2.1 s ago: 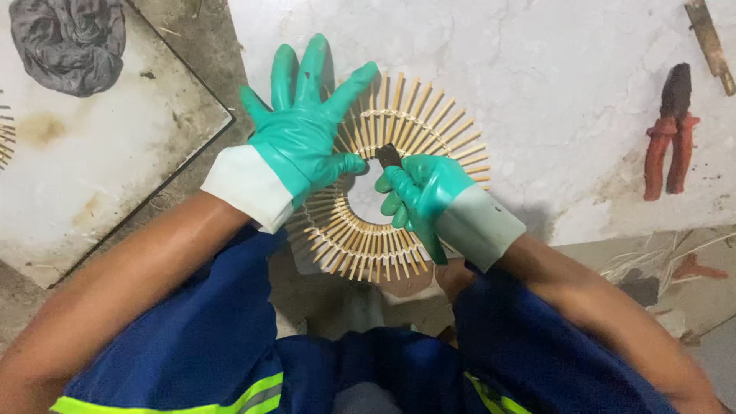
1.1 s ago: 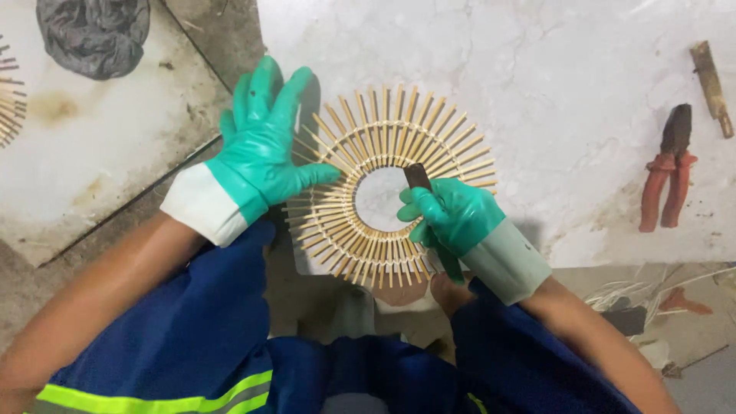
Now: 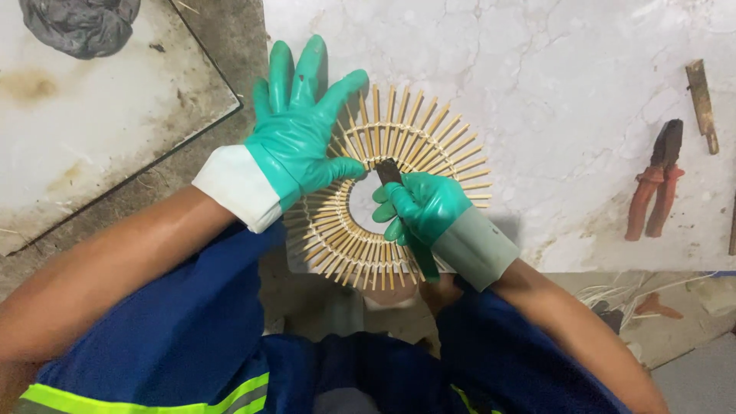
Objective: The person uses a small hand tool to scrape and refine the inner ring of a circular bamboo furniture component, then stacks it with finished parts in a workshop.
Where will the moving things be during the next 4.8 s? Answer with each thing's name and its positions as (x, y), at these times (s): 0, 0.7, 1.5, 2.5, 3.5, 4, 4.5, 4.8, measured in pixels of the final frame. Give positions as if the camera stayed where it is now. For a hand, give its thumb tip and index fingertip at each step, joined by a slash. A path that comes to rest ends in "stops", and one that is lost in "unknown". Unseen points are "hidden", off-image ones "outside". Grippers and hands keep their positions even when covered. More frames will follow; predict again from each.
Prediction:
green-handled scraping blade: (408, 219) (407, 218) (403, 210) (400, 207) stops
left hand: (358, 179)/(360, 78) (355, 170)/(358, 77) (341, 130)/(344, 113) (336, 126)/(349, 104) (317, 128)/(328, 81) (355, 197)/(336, 85) (353, 196)/(336, 82) (353, 198)/(325, 83)
right hand: (391, 188)/(380, 202) (391, 188)/(382, 200) (388, 195)/(384, 191) (385, 207)/(387, 202) stops

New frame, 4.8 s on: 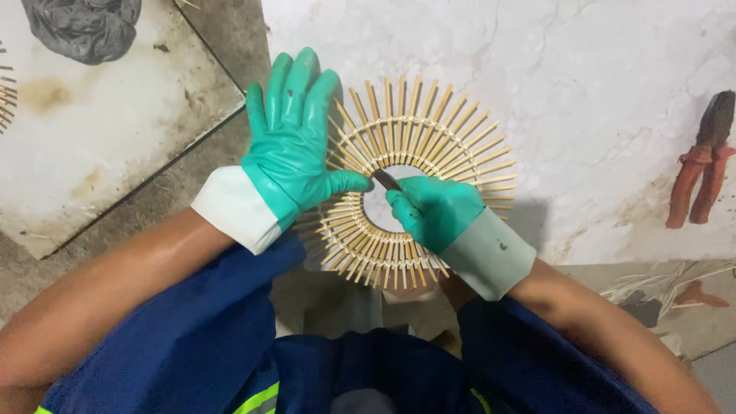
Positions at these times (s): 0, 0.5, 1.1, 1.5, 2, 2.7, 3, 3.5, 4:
green-handled scraping blade: (409, 205) (410, 203) (419, 202) (415, 198) (400, 192) (399, 190) (401, 198) (402, 192) (402, 204)
left hand: (364, 193)/(328, 74) (364, 192)/(330, 80) (334, 106)/(355, 88) (336, 107)/(351, 92) (332, 103)/(339, 94) (329, 99)/(345, 93) (320, 105)/(343, 94) stops
right hand: (396, 200)/(397, 198) (395, 193)/(405, 197) (402, 189)/(399, 185) (395, 192)/(406, 187) (379, 175)/(400, 181) (383, 182)/(393, 175) (404, 195)/(392, 180) (394, 185)/(382, 170) (383, 202)/(378, 188)

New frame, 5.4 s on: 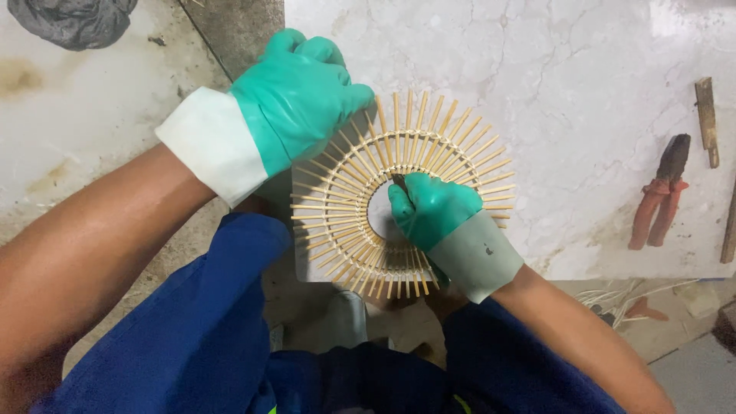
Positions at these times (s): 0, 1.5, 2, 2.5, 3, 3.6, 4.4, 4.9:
green-handled scraping blade: (417, 219) (414, 212) (409, 211) (425, 230) (424, 228) (422, 234) (437, 254) (415, 232)
left hand: (329, 112)/(357, 104) (376, 213)/(361, 93) (375, 214)/(358, 90) (370, 157)/(366, 61) (380, 196)/(371, 84) (379, 199)/(379, 79) (366, 206)/(361, 80) (371, 194)/(376, 88)
right hand: (407, 202)/(404, 188) (398, 210)/(396, 201) (388, 192)/(402, 199) (405, 198)/(408, 197) (401, 186)/(397, 200) (407, 198)/(407, 203) (416, 229)/(413, 227) (395, 187)/(389, 204)

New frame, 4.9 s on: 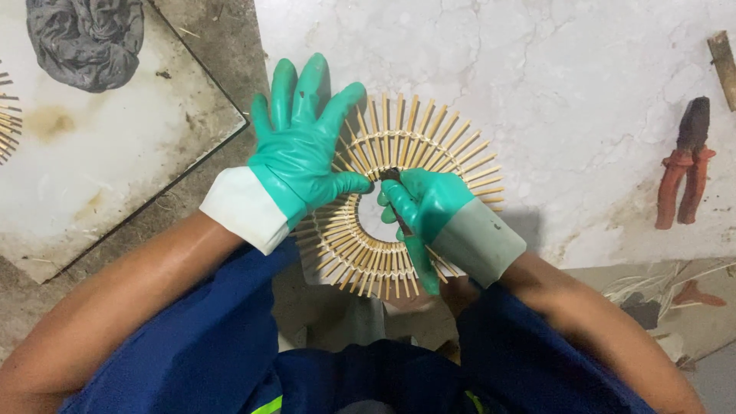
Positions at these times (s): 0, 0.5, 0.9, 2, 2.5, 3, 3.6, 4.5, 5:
green-handled scraping blade: (411, 230) (418, 230) (412, 234) (426, 245) (414, 231) (416, 231) (429, 226) (427, 243) (412, 234)
left hand: (365, 196)/(357, 92) (361, 202)/(341, 94) (366, 200)/(362, 87) (365, 206)/(335, 90) (372, 197)/(362, 84) (370, 196)/(363, 88) (367, 202)/(342, 82) (365, 200)/(343, 83) (367, 201)/(352, 92)
right hand: (386, 187)/(384, 204) (395, 196)/(396, 197) (397, 207)/(394, 201) (410, 219)/(405, 221) (393, 198)/(396, 206) (395, 190)/(390, 205) (412, 190)/(406, 198) (419, 234)/(404, 214) (392, 199)/(390, 208)

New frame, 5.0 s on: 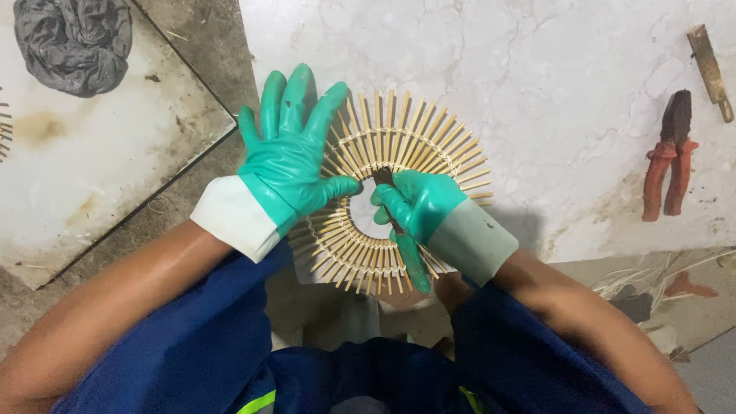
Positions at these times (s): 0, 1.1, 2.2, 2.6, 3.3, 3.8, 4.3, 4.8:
green-handled scraping blade: (403, 230) (403, 227) (404, 224) (408, 219) (416, 247) (419, 246) (429, 238) (402, 228)
left hand: (358, 198)/(340, 90) (357, 199)/(338, 91) (354, 198)/(324, 85) (352, 197)/(324, 84) (351, 186)/(304, 71) (347, 195)/(298, 81) (347, 197)/(299, 84) (340, 197)/(302, 85)
right hand: (382, 195)/(381, 204) (380, 195)/(381, 205) (384, 188)/(386, 203) (389, 181)/(386, 197) (403, 236)/(385, 212) (402, 234)/(383, 207) (401, 220)/(405, 213) (386, 216)/(374, 197)

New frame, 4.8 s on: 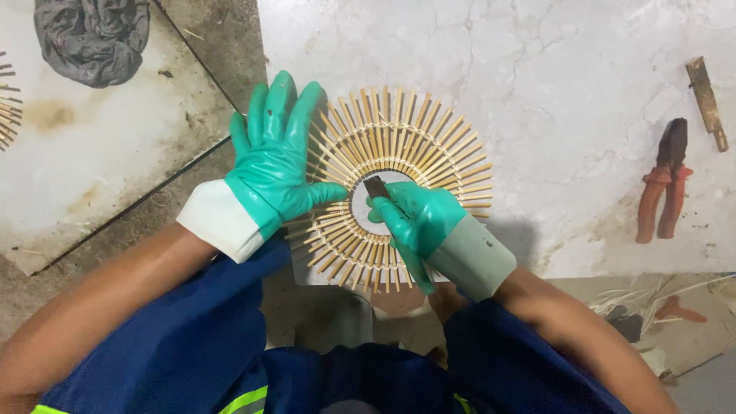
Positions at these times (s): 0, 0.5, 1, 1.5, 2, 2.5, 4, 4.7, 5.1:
left hand: (342, 201)/(312, 90) (343, 200)/(317, 96) (343, 198)/(316, 93) (343, 199)/(324, 95) (344, 202)/(336, 92) (358, 195)/(355, 80) (354, 193)/(353, 84) (352, 191)/(362, 95) (353, 192)/(364, 92)
right hand: (387, 222)/(376, 202) (384, 217)/(374, 195) (378, 197)/(371, 202) (385, 193)/(378, 199) (387, 194)/(380, 201) (392, 191)/(383, 198) (400, 193)/(390, 200) (389, 201)/(380, 206) (389, 200)/(380, 205)

